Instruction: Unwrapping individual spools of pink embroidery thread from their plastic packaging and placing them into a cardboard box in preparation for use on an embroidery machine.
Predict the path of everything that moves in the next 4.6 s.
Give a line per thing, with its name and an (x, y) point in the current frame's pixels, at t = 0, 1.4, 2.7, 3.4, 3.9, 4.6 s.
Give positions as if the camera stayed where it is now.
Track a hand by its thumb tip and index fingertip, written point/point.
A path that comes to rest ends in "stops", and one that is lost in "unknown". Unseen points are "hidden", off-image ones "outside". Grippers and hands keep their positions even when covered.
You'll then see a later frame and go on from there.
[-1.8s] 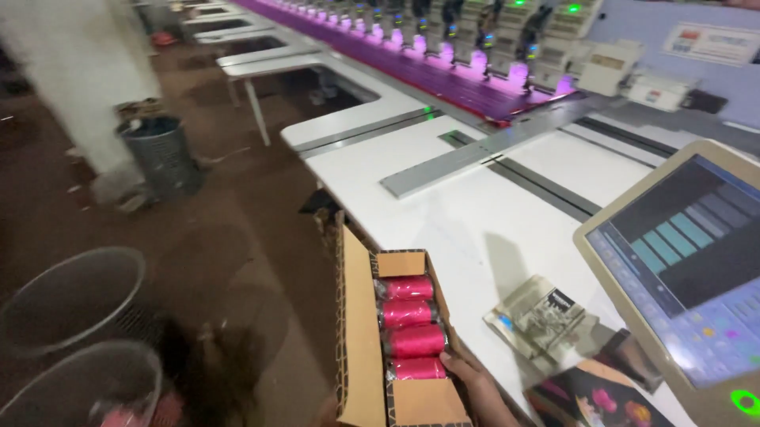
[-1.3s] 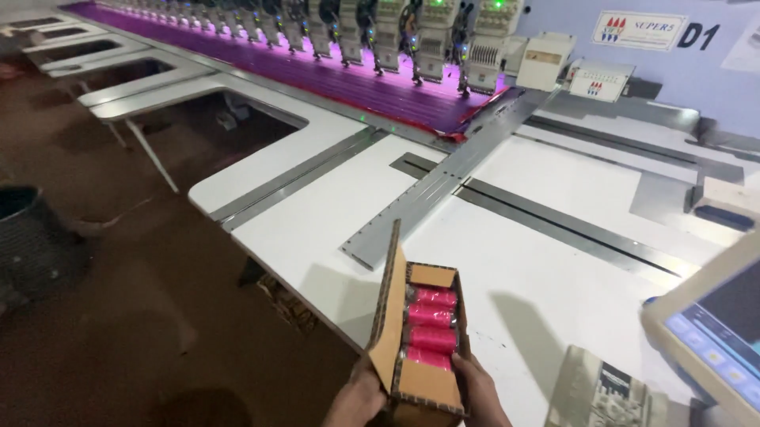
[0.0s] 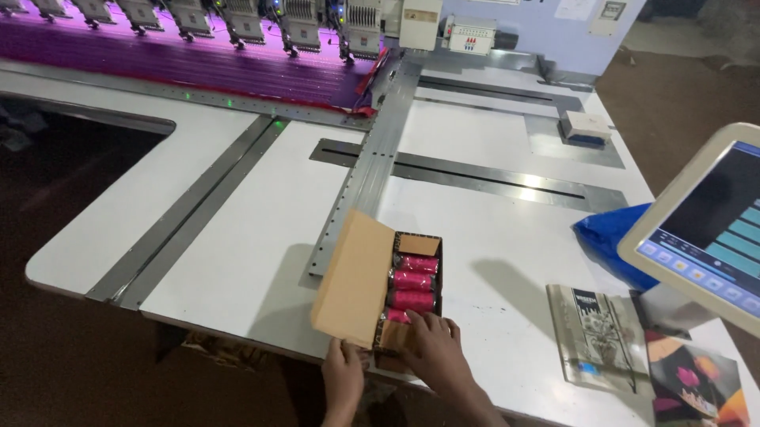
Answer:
cardboard box: (398, 297) (403, 308) (429, 308) stops
pink thread spool: (401, 316) (411, 344) (453, 408) (452, 386) (442, 385) (434, 377)
clear plastic wrapping: hidden hidden (438, 378) (440, 361) (429, 360) (421, 357)
left hand: (346, 341)/(357, 345) (387, 387)/(376, 381) (441, 401)/(432, 388) (434, 379)/(436, 362) (405, 390)/(415, 371) (416, 374)/(415, 361)
right hand: (402, 352)/(406, 313) (433, 366)/(421, 354) (466, 386)/(440, 399) (464, 371)/(443, 368) (449, 356)/(430, 361) (442, 357)/(433, 380)

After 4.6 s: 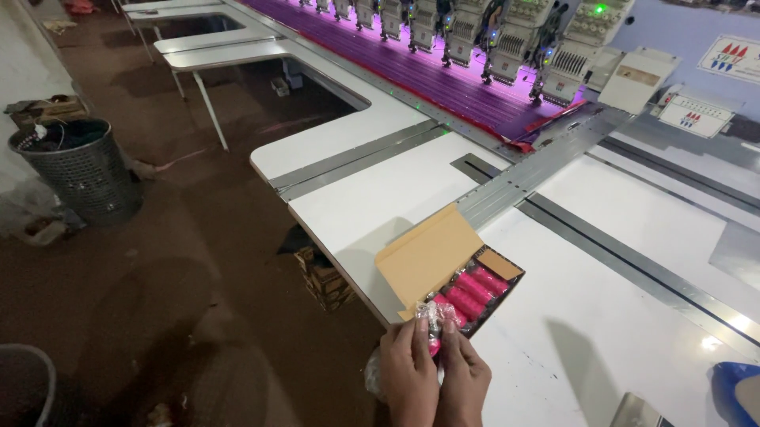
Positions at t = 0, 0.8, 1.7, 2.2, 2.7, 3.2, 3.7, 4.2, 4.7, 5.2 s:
pink thread spool: (433, 338) (392, 363) (408, 347) (422, 336) (391, 304) (404, 292) (410, 310) (408, 307) (401, 277) (391, 264)
clear plastic wrapping: (432, 316) (386, 331) (403, 308) (418, 294) (362, 272) (373, 272) (379, 293) (392, 291) (399, 265) (393, 252)
left hand: (420, 324)/(429, 323) (361, 327)/(379, 332) (431, 335)/(412, 336) (444, 326)/(433, 323) (386, 272)/(385, 279) (392, 280)/(378, 276) (391, 298)/(380, 292) (382, 293)/(380, 293) (385, 274)/(379, 258) (368, 264)/(366, 247)
right hand: (448, 323)/(430, 335) (398, 331)/(397, 331) (421, 311)/(409, 325) (434, 299)/(436, 326) (410, 307)/(393, 316) (437, 302)/(432, 304) (439, 310)/(445, 327) (440, 314)/(440, 324) (436, 283)/(432, 289) (429, 266)/(425, 275)

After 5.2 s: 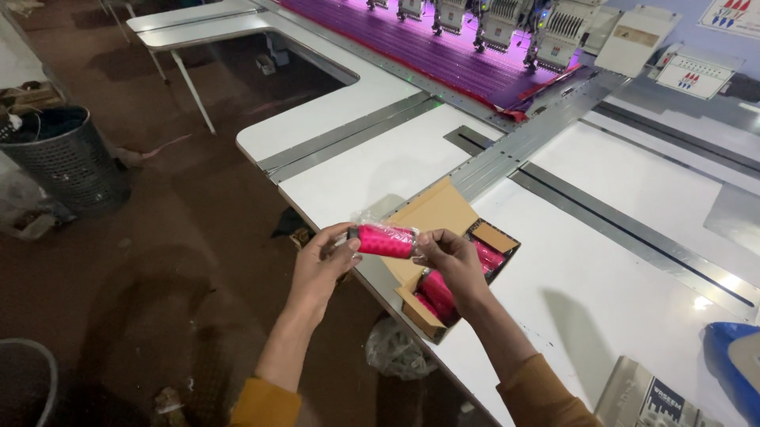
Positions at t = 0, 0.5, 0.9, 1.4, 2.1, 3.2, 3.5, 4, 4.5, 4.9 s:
pink thread spool: (384, 241) (328, 222) (336, 258) (377, 256) (495, 304) hidden hidden hidden hidden (474, 316)
pink thread spool: (437, 291) (437, 291) (437, 291) (437, 291) (437, 291) (436, 282) (437, 283) (412, 296) (423, 312) (428, 321)
clear plastic wrapping: (385, 228) (398, 223) (401, 240) (449, 263) (536, 312) (353, 299) (341, 326) (358, 356) (393, 369) (399, 371)
left hand: (360, 241)/(357, 224) (296, 228)/(307, 221) (324, 235)/(336, 234) (382, 258)/(368, 240) (491, 331)/(490, 297) (346, 287)/(354, 278) (324, 274)/(352, 290) (368, 285)/(392, 300) (423, 308)/(424, 305) (433, 298)/(429, 309)
right hand: (421, 241)/(418, 250) (445, 236)/(441, 248) (443, 253)/(439, 264) (488, 277)/(486, 272) (561, 340)/(561, 328) (445, 296)/(445, 288) (455, 290)/(448, 294) (440, 304)/(433, 293) (461, 317)/(443, 280) (431, 308)/(429, 285)

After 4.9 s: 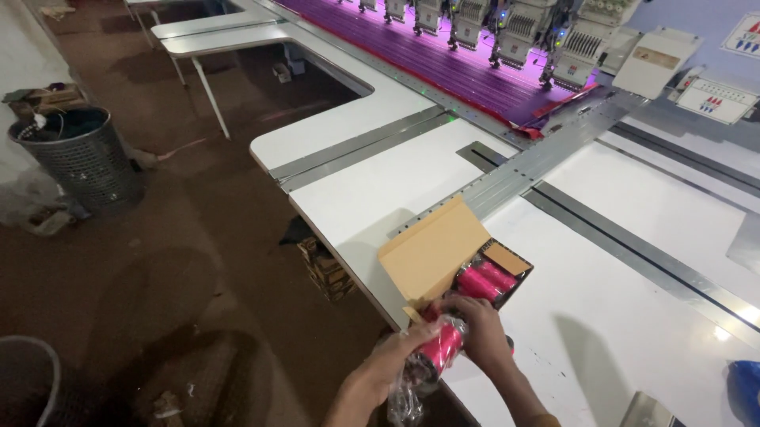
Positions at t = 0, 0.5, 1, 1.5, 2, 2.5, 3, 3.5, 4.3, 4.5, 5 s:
pink thread spool: (438, 349) (422, 322) (418, 331) (402, 335) (403, 334) (396, 344) (410, 340) (415, 333) (419, 330) (425, 331) (439, 333)
clear plastic wrapping: (405, 399) (392, 367) (388, 372) hidden hidden hidden hidden hidden hidden hidden (416, 381)
left hand: (443, 324)/(438, 333) (435, 321)/(412, 281) (395, 297)/(402, 297) (387, 299)/(389, 299) (381, 305)/(388, 307) (368, 306)/(379, 308) (401, 310)/(400, 308) (404, 313)/(401, 318) (389, 299)/(390, 297) (405, 304)/(409, 293) (442, 314)/(445, 317)
right hand: (440, 330)/(438, 307) (459, 284)/(454, 281) (432, 297)/(410, 322) (407, 297)/(392, 295) (412, 301)/(402, 309) (401, 303)/(391, 316) (420, 305)/(409, 301) (428, 305)/(418, 300) (432, 294)/(422, 315) (446, 301)/(423, 318) (462, 298)/(444, 307)

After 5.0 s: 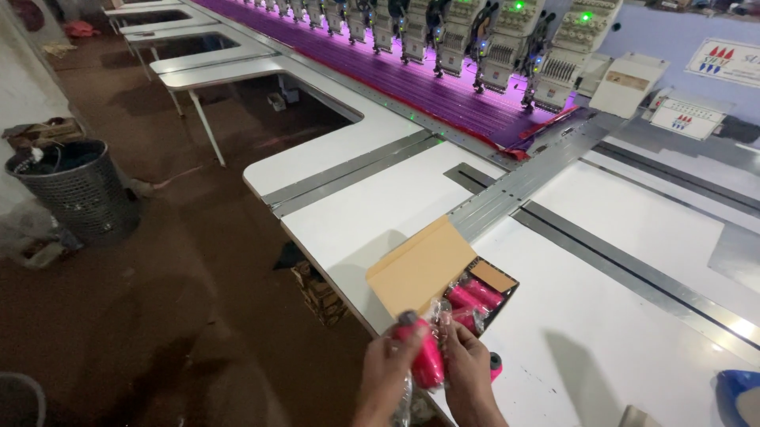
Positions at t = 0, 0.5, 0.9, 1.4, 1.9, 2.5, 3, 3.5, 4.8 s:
pink thread spool: (422, 351) (410, 348) (433, 368) (505, 385) (536, 393) stops
pink thread spool: (464, 318) (464, 318) (464, 318) (464, 318) (464, 318) (464, 318) (447, 318) (466, 377) (460, 368)
clear plastic wrapping: (401, 401) (401, 409) (405, 420) (408, 399) (407, 392) (391, 416) (403, 419) (427, 423) hidden
left hand: (425, 331)/(429, 336) (400, 320)/(421, 344) (429, 337)/(433, 356) (426, 370)/(415, 351) (408, 354)/(400, 355) (397, 374)/(408, 364) (411, 337)/(424, 366) (456, 349)/(457, 356) (445, 355)/(452, 336)
right hand: (447, 316)/(430, 325) (443, 333)/(434, 334) (422, 372)/(426, 372) (500, 393)/(505, 370) (520, 399)/(537, 386) (475, 336)/(473, 313) (433, 328)/(461, 316) (475, 373)/(471, 355) (479, 351)/(461, 356)

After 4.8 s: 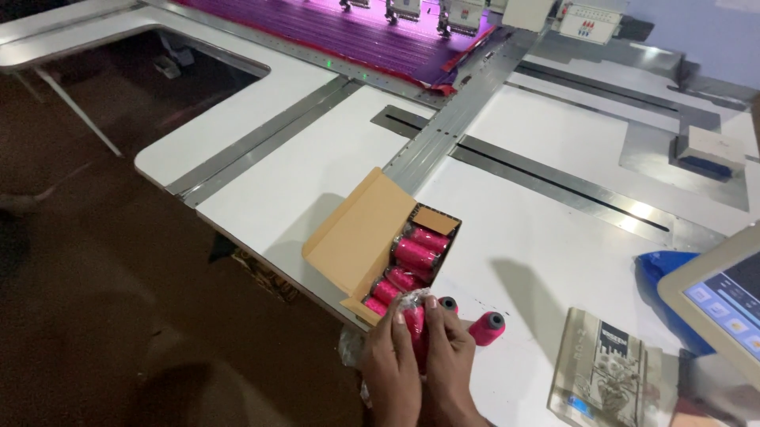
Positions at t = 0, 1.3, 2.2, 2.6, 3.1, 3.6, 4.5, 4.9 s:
pink thread spool: (414, 326) (415, 327) (399, 325) (408, 333) (406, 324) (497, 278) (472, 274) (472, 274)
clear plastic wrapping: hidden hidden hidden hidden (380, 357) (371, 343) (371, 332) (370, 314)
left hand: (397, 319)/(401, 296) (402, 308)/(395, 304) (372, 313)/(376, 314) (371, 301)/(375, 301) (369, 289)/(370, 299) (356, 311)/(352, 300) (338, 299)/(348, 291) (351, 312)/(335, 285)
right hand: (430, 304)/(414, 313) (419, 300)/(414, 285) (420, 306)/(410, 303) (438, 293)/(407, 288) (404, 320)/(408, 291) (496, 281)/(510, 259) (455, 261)/(452, 259) (431, 262)/(428, 259)

